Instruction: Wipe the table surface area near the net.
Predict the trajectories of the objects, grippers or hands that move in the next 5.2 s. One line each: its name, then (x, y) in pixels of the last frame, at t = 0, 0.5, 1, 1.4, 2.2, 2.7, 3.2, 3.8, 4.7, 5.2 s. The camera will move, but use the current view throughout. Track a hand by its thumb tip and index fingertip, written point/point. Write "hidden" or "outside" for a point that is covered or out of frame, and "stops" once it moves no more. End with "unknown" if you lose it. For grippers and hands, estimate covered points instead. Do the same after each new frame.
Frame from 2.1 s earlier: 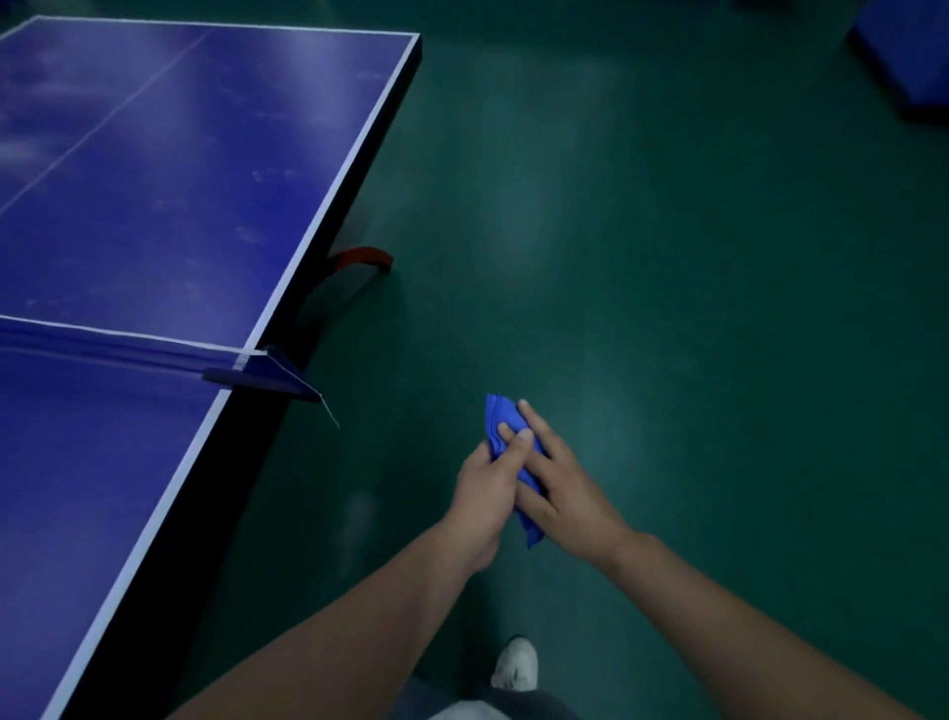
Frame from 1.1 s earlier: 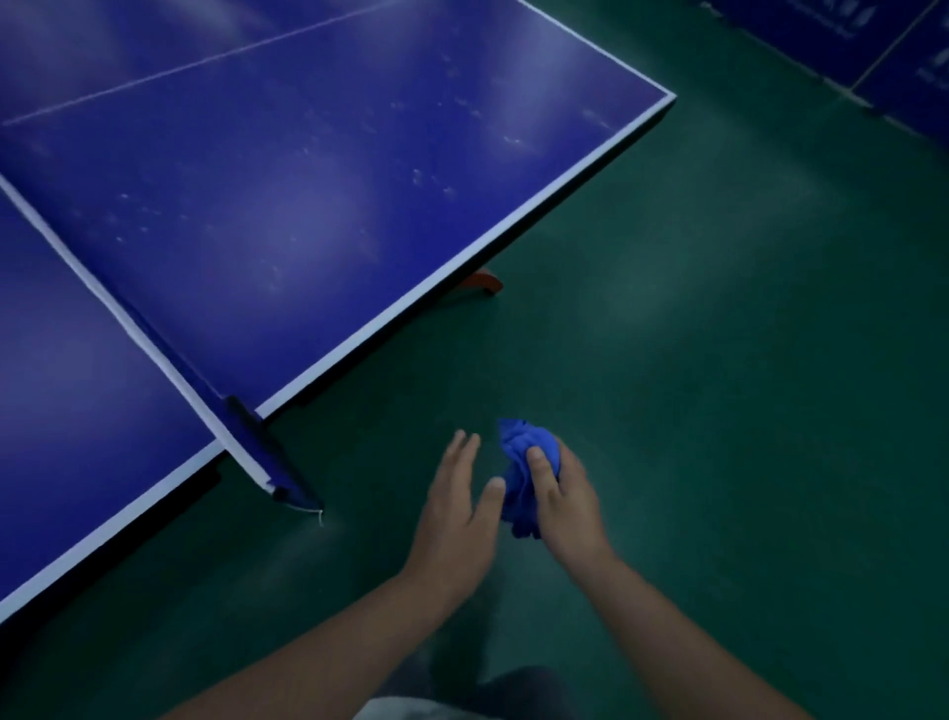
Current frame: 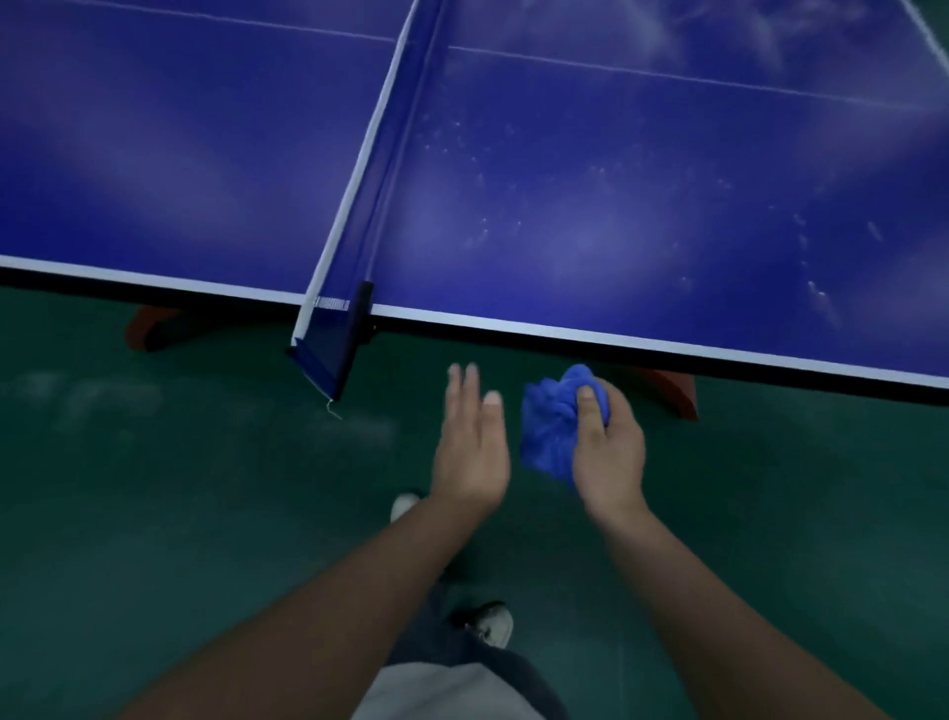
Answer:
blue cleaning cloth: (559, 423) (491, 331) (460, 297) (481, 270) (433, 254) (449, 240) (434, 218) (432, 154) (430, 159) (435, 125)
left hand: (498, 398)/(478, 364) (468, 319)/(478, 339) (441, 272)/(447, 285) (443, 267)/(456, 289) (407, 333)/(405, 332) (430, 304)/(394, 283) (449, 297)/(397, 283) (445, 291)/(399, 270) (449, 214)/(411, 206) (440, 154)/(405, 131)
right hand: (590, 393)/(574, 384) (490, 308)/(487, 287) (471, 278)/(474, 276) (470, 247)/(469, 244) (415, 283)/(405, 277) (440, 250)/(433, 238) (419, 229)/(410, 219) (406, 161)/(404, 162) (417, 173)/(403, 172) (417, 140)/(406, 145)

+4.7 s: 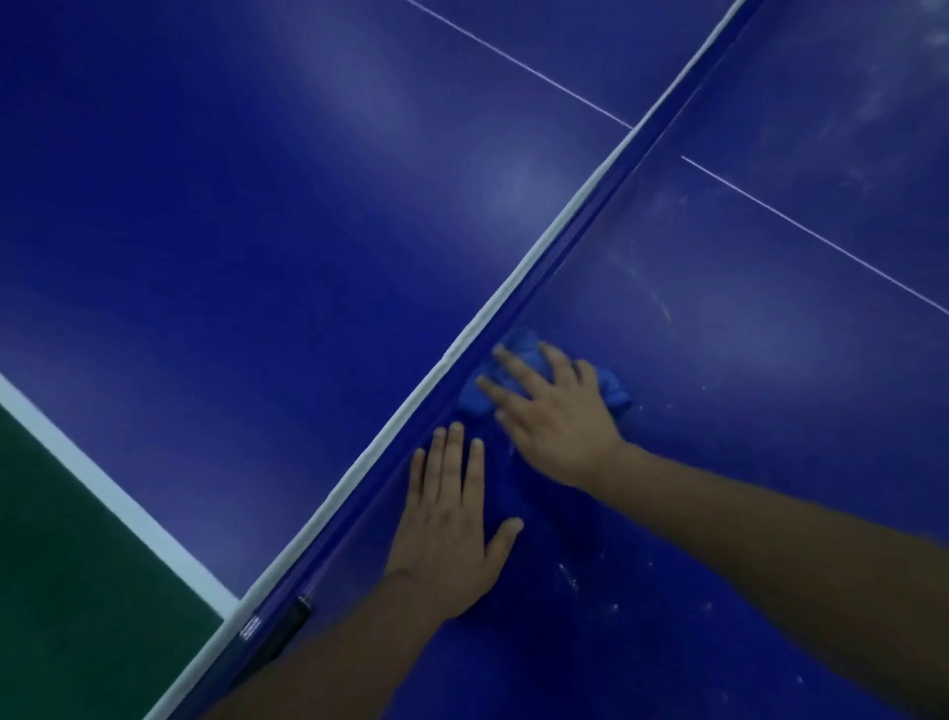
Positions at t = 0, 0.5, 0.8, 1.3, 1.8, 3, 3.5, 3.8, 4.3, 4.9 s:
blue cleaning cloth: (540, 383) (584, 317) (687, 232) (719, 197) (723, 213) (651, 369) (637, 346) (770, 260) (735, 339) (674, 420)
left hand: (513, 516)/(467, 447) (559, 394)/(522, 325) (616, 349)/(574, 278) (634, 377)/(588, 282) (636, 375)/(588, 281) (580, 363)/(556, 293) (567, 379)/(550, 307) (570, 379)/(552, 307) (570, 377)/(550, 306) (552, 421)/(554, 363)
right hand: (503, 407)/(490, 375) (535, 342)/(521, 322) (648, 220)/(647, 197) (688, 179)/(692, 162) (690, 200)/(690, 186) (621, 404)/(596, 377) (621, 369)/(592, 339) (725, 251)/(718, 227) (698, 353)/(681, 329) (640, 449)/(621, 419)

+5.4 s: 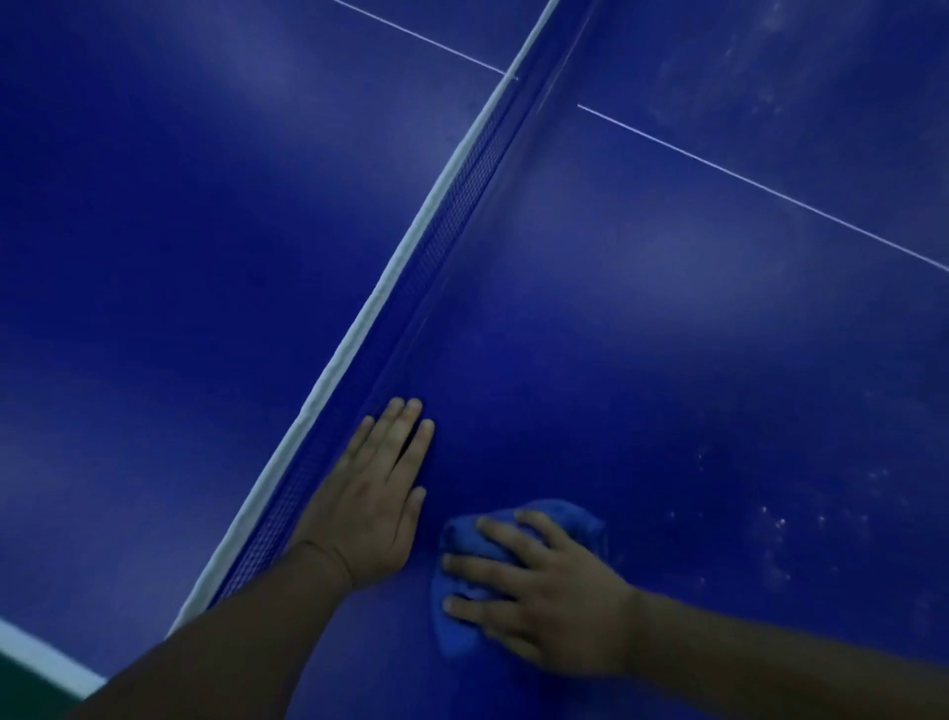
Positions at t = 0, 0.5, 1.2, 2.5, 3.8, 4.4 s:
blue cleaning cloth: (512, 567) (498, 491) outside outside (509, 655) (534, 614)
left hand: (417, 480)/(421, 419) (405, 479)/(420, 418) (381, 642)/(400, 560) outside/(449, 642) outside/(412, 627) (449, 628)/(446, 551)
right hand: (489, 642)/(448, 606) (455, 522)/(437, 479) outside outside/(628, 671) (456, 693)/(445, 632) (470, 639)/(463, 584)

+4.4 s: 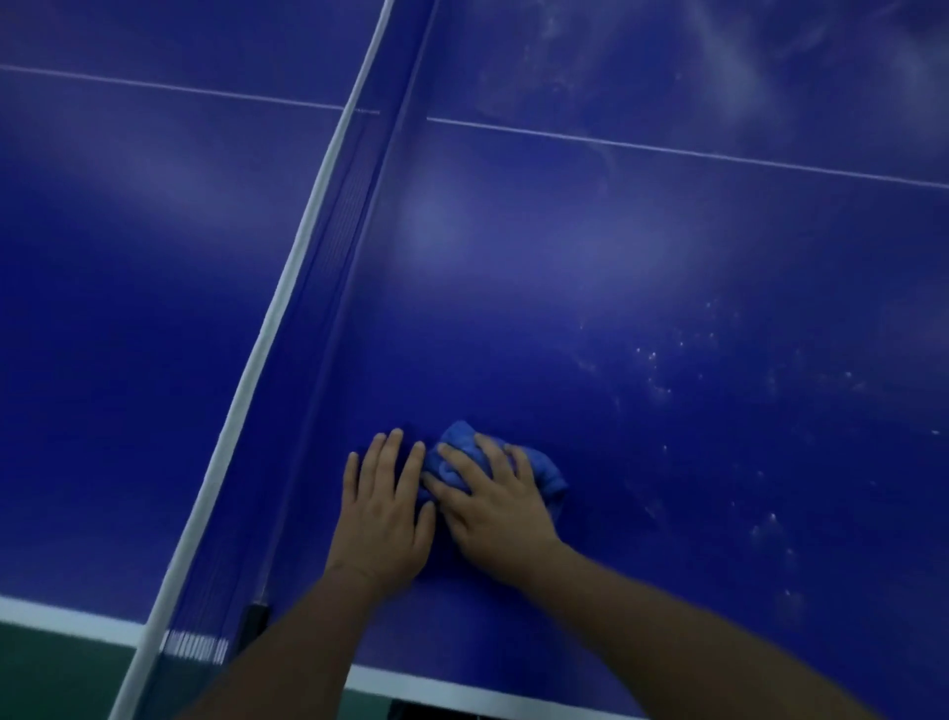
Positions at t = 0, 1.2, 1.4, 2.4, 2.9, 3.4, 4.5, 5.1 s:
blue cleaning cloth: (489, 472) (570, 283) (577, 217) (593, 205) (710, 204) (706, 191) (682, 195) (620, 250)
left hand: (427, 502)/(413, 453) (515, 254)/(506, 230) (518, 261)/(503, 239) (515, 271)/(505, 238) (517, 268)/(506, 236) (518, 266)/(508, 233) (519, 265)/(510, 230) (512, 251)/(511, 219)
right hand: (444, 503)/(430, 468) (532, 286)/(530, 268) (544, 211)/(545, 197) (570, 184)/(579, 169) (688, 181)/(701, 174) (688, 167)/(701, 160) (651, 188)/(649, 177) (591, 264)/(577, 249)

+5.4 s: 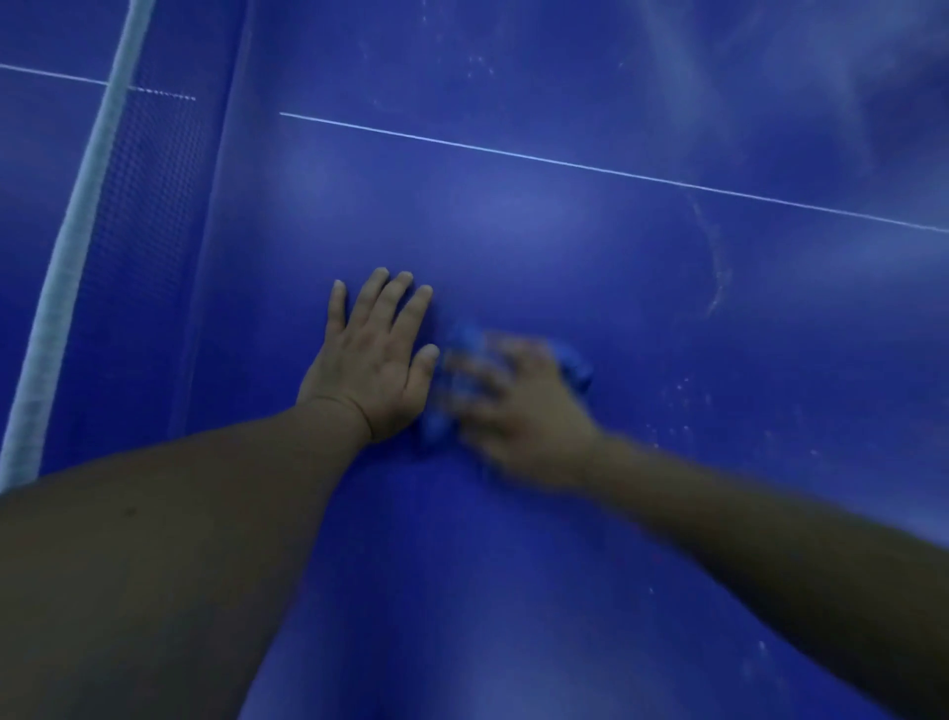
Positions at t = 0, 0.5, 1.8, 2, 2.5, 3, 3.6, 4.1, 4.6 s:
blue cleaning cloth: (501, 383) (588, 269) (557, 295) (608, 257) (583, 510) (501, 516) (601, 504) (663, 273) (668, 364)
left hand: (432, 344)/(420, 286) (450, 355)/(443, 292) (452, 362)/(442, 308) (453, 360)/(446, 306) (456, 361)/(449, 306) (442, 362)/(447, 303) (519, 492)/(487, 422) (529, 485)/(490, 423) (528, 484)/(492, 421)
right hand: (461, 415)/(437, 388) (553, 272)/(544, 247) (522, 307)/(508, 278) (576, 260)/(568, 239) (565, 557)/(531, 530) (476, 555)/(447, 522) (556, 535)/(536, 496) (623, 263)/(613, 235) (624, 377)/(609, 344)

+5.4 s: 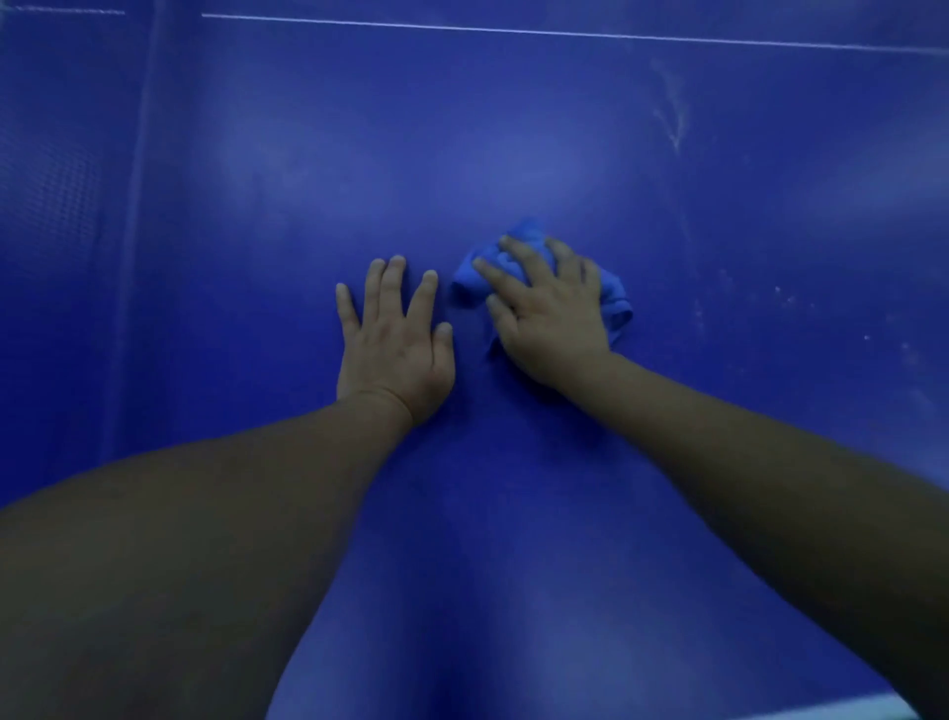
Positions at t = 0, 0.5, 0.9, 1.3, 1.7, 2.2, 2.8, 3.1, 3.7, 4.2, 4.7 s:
blue cleaning cloth: (541, 282) (500, 428) (371, 595) (635, 496) (384, 695) (318, 539) (567, 634) (662, 628) (801, 542) (853, 563) (727, 465)
left hand: (440, 321)/(422, 270) (298, 564)/(288, 499) (262, 563)/(241, 490) (326, 604)/(311, 523) (280, 636)/(272, 549) outside/(140, 679) outside/(379, 632) (513, 696)/(486, 579) (575, 645)/(540, 562) (583, 647)/(554, 564) (577, 645)/(552, 564)
right hand: (494, 295)/(482, 262) (456, 455)/(437, 419) (313, 686)/(286, 634) (581, 482)/(586, 438) outside/(287, 713) (259, 572)/(262, 514) (513, 635)/(519, 574) (615, 625)/(613, 566) (756, 539)/(745, 490) (803, 567)/(783, 512) (693, 484)/(669, 441)

